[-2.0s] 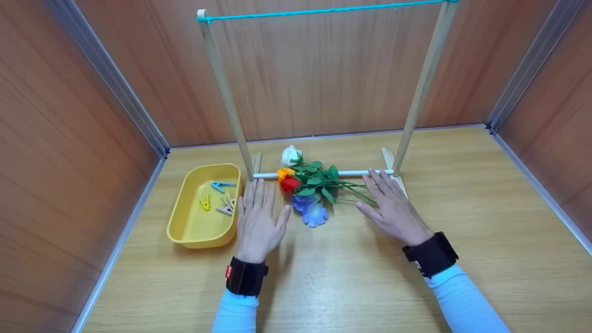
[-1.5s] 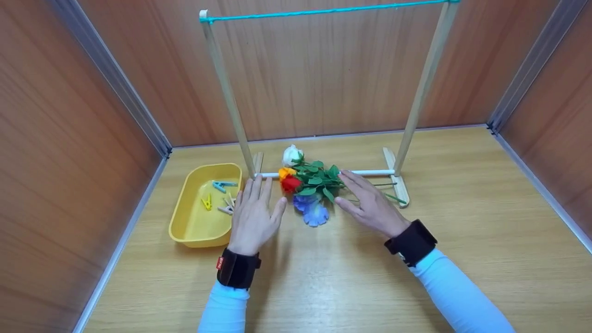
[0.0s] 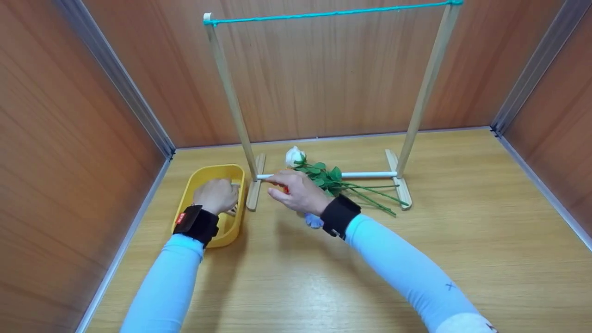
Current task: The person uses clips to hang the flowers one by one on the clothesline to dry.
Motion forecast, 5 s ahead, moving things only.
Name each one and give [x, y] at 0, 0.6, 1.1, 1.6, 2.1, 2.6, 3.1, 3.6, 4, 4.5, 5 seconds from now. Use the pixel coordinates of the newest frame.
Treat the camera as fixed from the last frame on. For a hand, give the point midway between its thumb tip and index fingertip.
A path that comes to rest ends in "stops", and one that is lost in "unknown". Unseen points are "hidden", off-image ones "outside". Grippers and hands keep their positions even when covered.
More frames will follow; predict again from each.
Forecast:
pale gray clip with hook: hidden hidden hidden hidden hidden hidden hidden [286, 191] [300, 193] [312, 200] [317, 203]
left hand: [227, 193] [224, 212] unknown
right hand: [262, 187] [253, 194] [249, 199] [251, 200] [260, 198] [272, 194] [283, 194] [294, 200] [301, 200] [307, 205] [311, 206]

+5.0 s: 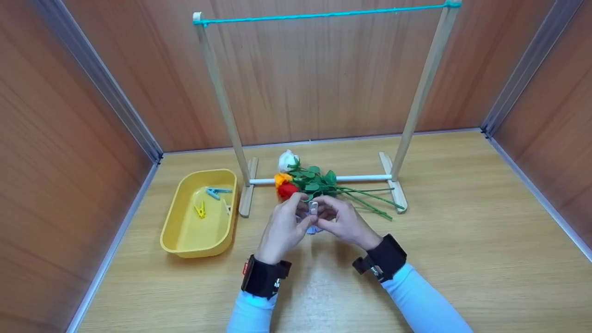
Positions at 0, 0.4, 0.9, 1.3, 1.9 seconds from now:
pale gray clip with hook: [314, 209] [315, 212] [314, 213] [308, 214] [300, 209]
right hand: [307, 213] [308, 215] [308, 216] [309, 216] [330, 204]

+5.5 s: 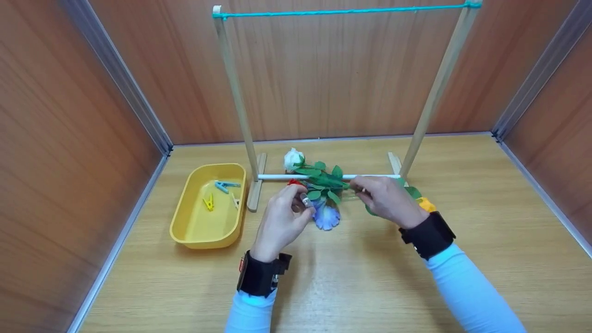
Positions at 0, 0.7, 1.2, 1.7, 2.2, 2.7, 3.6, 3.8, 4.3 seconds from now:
pale gray clip with hook: hidden [306, 201] [306, 201] [306, 201] [306, 201] [304, 200] [302, 198] [300, 196] [290, 188]
orange rose: hidden [386, 224] [386, 235] [386, 241] [384, 237] [383, 236] [380, 228] [380, 224] [373, 203]

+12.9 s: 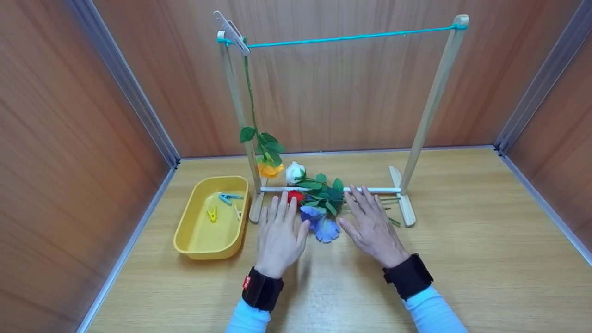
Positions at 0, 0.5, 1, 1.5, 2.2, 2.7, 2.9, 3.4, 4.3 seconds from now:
cream clothespin: [238, 213] [238, 213] [238, 213] hidden hidden hidden hidden hidden [239, 194]

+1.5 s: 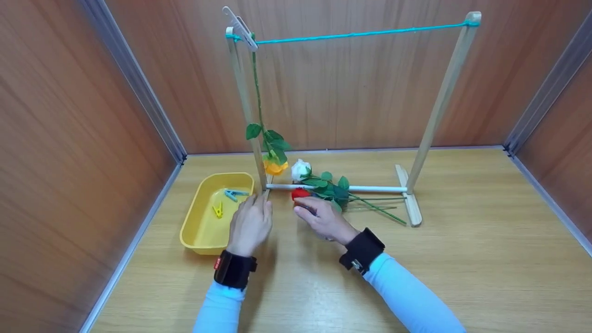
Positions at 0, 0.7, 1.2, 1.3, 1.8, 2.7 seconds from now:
left hand: [264, 198] [243, 201] [235, 207] [236, 208] [236, 209] [233, 196]
right hand: [290, 204] [273, 201] [263, 201] [262, 201] [263, 203] [279, 200]

